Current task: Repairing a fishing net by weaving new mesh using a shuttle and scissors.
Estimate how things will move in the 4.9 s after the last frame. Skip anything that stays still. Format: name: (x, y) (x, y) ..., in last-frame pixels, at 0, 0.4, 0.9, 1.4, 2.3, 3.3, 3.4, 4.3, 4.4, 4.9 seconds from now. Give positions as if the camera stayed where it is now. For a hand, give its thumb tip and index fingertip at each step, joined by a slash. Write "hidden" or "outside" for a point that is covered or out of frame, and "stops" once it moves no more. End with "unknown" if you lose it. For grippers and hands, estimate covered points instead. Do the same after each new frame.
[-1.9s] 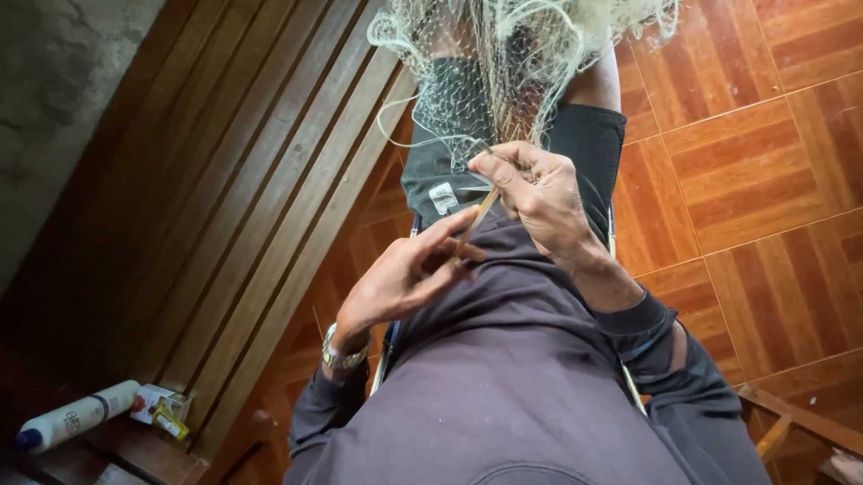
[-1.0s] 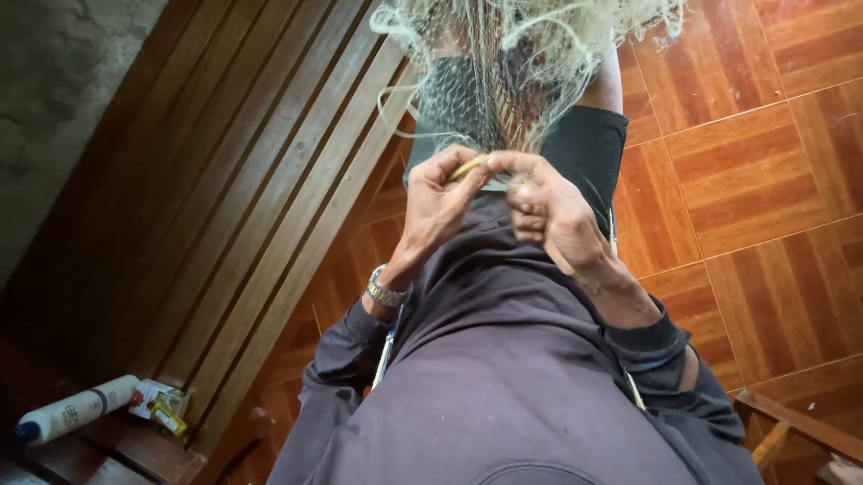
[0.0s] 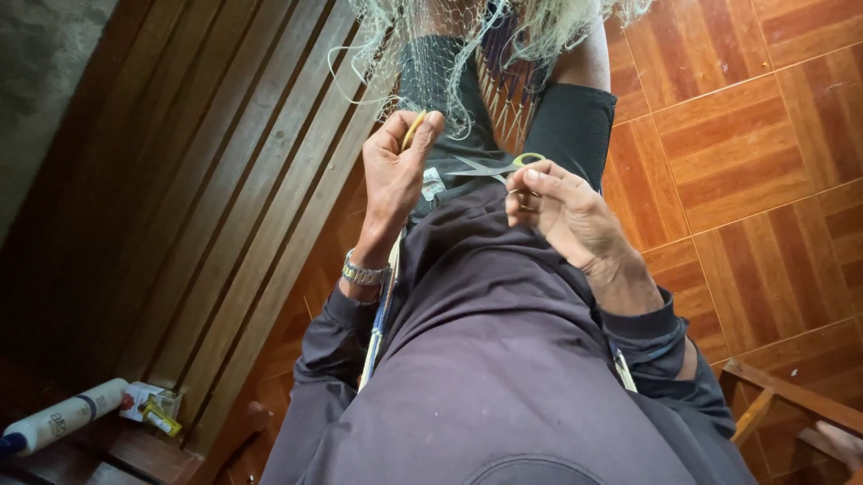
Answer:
pale fishing net: (458, 51) (442, 62) (442, 78) (451, 82) (441, 83) (441, 85) (440, 86) (453, 91) (452, 95) (449, 100)
wooden netting shuttle: (413, 132) (427, 158) hidden hidden hidden hidden hidden hidden hidden (418, 231)
left hand: (441, 113)/(444, 126) (423, 164)/(448, 154) (416, 186)/(424, 163) (428, 193)/(443, 184) (446, 182)/(451, 210) (442, 184)/(438, 195) (443, 190)/(438, 195) (437, 186)/(441, 188) stops
right hand: (530, 177)/(515, 176) (499, 184)/(495, 181) (489, 170)/(483, 171) (487, 181)/(485, 181) (451, 205)/(453, 203) (449, 194)/(455, 195) (449, 191)/(453, 192) (457, 176)/(450, 163) (460, 184)/(443, 172) (449, 190)/(446, 187)

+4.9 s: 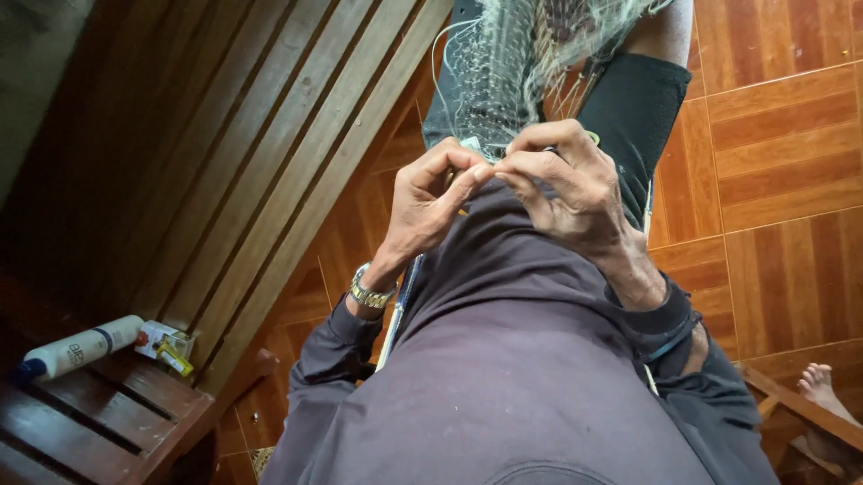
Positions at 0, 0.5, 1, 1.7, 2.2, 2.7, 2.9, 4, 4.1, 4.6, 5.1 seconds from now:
pale fishing net: (519, 62) (519, 61) (517, 56) (534, 61) (502, 64) (498, 60) (496, 60) (523, 40) (521, 35) (518, 44) (524, 41)
wooden netting shuttle: (461, 209) hidden hidden hidden hidden hidden hidden (463, 229) (460, 226) (449, 227) (445, 229)
left hand: (487, 169)/(492, 169) (473, 165)/(476, 150) (480, 163)/(479, 154) (487, 161)/(496, 143) (489, 166)/(489, 154) (485, 160)/(483, 156) (486, 158)/(481, 154) (489, 187)/(504, 186) (477, 187)/(489, 191) (469, 176)/(485, 184) (468, 176)/(483, 184)
right hand: (504, 168)/(501, 164) (524, 150)/(524, 146) (536, 170)/(537, 175) (558, 157)/(558, 156) (540, 182)/(545, 174) (526, 182)/(529, 185) (531, 175)/(533, 176) (477, 200)/(468, 192) (476, 176)/(475, 169) (482, 164)/(478, 145) (490, 168)/(485, 171)

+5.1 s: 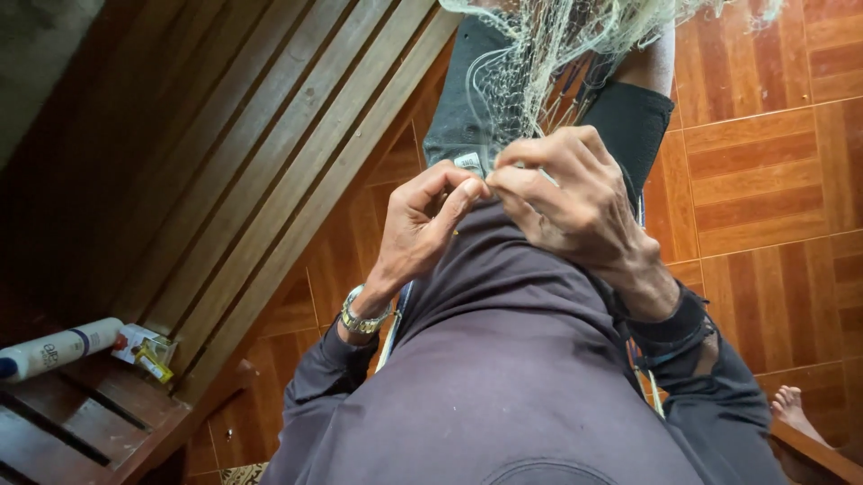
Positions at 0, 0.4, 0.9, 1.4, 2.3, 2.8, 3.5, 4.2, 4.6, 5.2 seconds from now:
pale fishing net: (537, 61) (538, 62) (539, 65) (533, 69) (495, 67) (488, 62) (490, 66) (506, 66) (510, 68) (517, 67)
wooden netting shuttle: (453, 232) hidden hidden hidden hidden hidden hidden hidden (427, 220) hidden
left hand: (478, 182)/(491, 190) (484, 189)/(490, 195) (486, 201)/(493, 211) (483, 199)/(494, 217) (474, 189)/(484, 174) (453, 187)/(473, 195) (465, 178)/(480, 194) (475, 201)/(479, 203) (467, 198)/(481, 217) (468, 184)/(488, 180)
right hand: (499, 175)/(495, 177) (501, 184)/(495, 182) (506, 179)/(501, 176) (507, 190)/(493, 192) (509, 191)/(508, 187) (472, 175)/(464, 164) (493, 182)/(482, 181) (483, 184)/(482, 181) (497, 187)/(480, 189) (501, 179)/(496, 176)

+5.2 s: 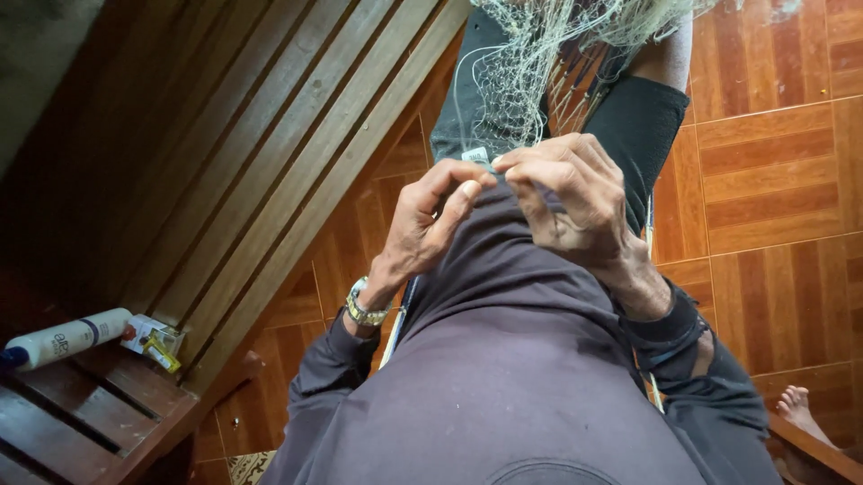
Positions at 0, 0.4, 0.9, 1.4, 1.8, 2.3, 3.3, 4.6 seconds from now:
pale fishing net: (529, 61) (534, 60) (532, 64) (550, 70) (556, 69) (554, 71) (523, 60) (483, 56)
wooden netting shuttle: hidden hidden hidden (450, 186) (443, 187) (480, 229) (448, 233) (442, 218)
left hand: (475, 180)/(496, 177) (481, 183)/(484, 157) (490, 168)/(498, 158) (483, 155)/(494, 149) (485, 166)/(492, 162) (512, 192)/(527, 181) (501, 164)/(514, 149) (456, 173)/(421, 171)
right hand: (509, 176)/(504, 173) (520, 162)/(522, 168) (551, 164)/(553, 164) (559, 181)/(557, 184) (564, 181)/(567, 181) (505, 226)/(500, 219) (570, 181)/(569, 183) (572, 187)/(557, 157)

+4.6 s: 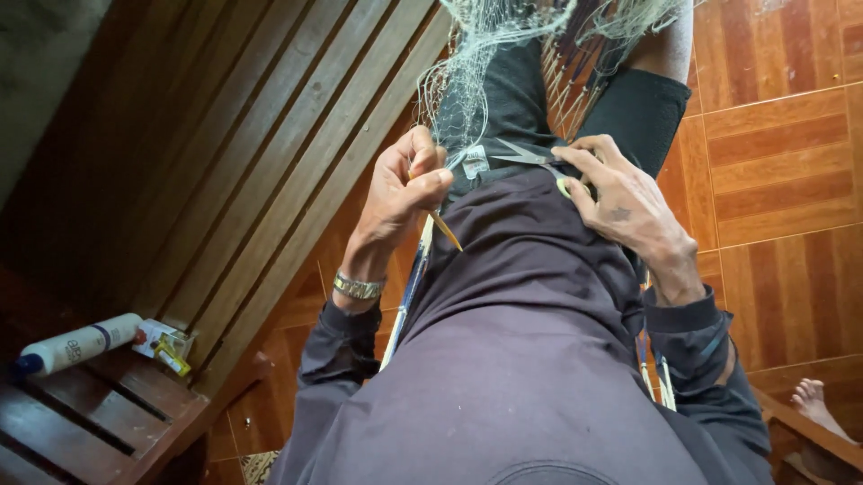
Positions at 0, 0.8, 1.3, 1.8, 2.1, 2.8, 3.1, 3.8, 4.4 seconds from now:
wooden netting shuttle: (438, 220) (434, 232) (438, 236) (441, 237) (437, 240) (440, 255) (443, 257) (442, 245) (452, 223)
yellow-handled scissors: (543, 160) (570, 167) (536, 194) (516, 176) (523, 176) (611, 142) (569, 124) (588, 131) (546, 226)
left hand: (451, 174)/(416, 173) (448, 188)/(414, 179) (445, 188)/(411, 179) (447, 183)/(416, 180) (438, 176)/(407, 174) (432, 179)/(406, 174) (442, 185)/(414, 179) (436, 177)/(403, 177) (441, 164)/(410, 174)
right hand: (571, 184)/(556, 155) (589, 209)/(584, 161) (553, 227)/(557, 185) (534, 206)/(533, 170) (545, 204)/(541, 174) (544, 180)/(567, 149) (504, 153)/(536, 122) (526, 163)/(548, 141) (504, 241)/(516, 230)

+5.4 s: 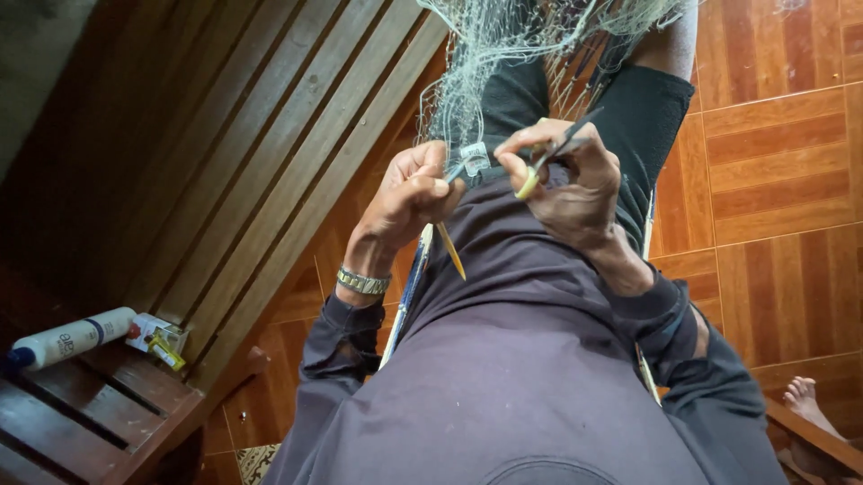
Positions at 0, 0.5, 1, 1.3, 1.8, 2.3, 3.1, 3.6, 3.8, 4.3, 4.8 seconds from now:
pale fishing net: (479, 54) (479, 57) (486, 60) (499, 60) (505, 59) (504, 60) (486, 52) (457, 32) (463, 37) (476, 40) (496, 46)
wooden netting shuttle: (449, 247) (470, 232) (472, 240) (473, 251) (475, 258) (475, 259) (462, 245) (460, 227) (460, 228) (471, 235) (471, 264)
yellow-handled scissors: (558, 145) (533, 190) (549, 183) (570, 176) (545, 175) (549, 173) (557, 160) (529, 144) (530, 144) (531, 149) (537, 150)
left hand: (449, 186)/(418, 185) (486, 180)/(431, 176) (487, 181)/(434, 175) (496, 196)/(440, 180) (506, 200)/(451, 182) (503, 202)/(449, 183) (493, 190)/(440, 179) (444, 139)/(417, 153) (430, 129)/(422, 154) (414, 112)/(430, 155) (445, 117)/(455, 162)
right hand: (499, 149)/(521, 137) (487, 186)/(502, 173) (510, 178)/(523, 164) (573, 162)/(573, 147) (560, 166)/(549, 149) (567, 156)/(555, 145) (563, 161)/(573, 136) (569, 173)/(566, 142) (565, 170)/(569, 150) (575, 173)/(572, 163) (476, 269)/(452, 262)

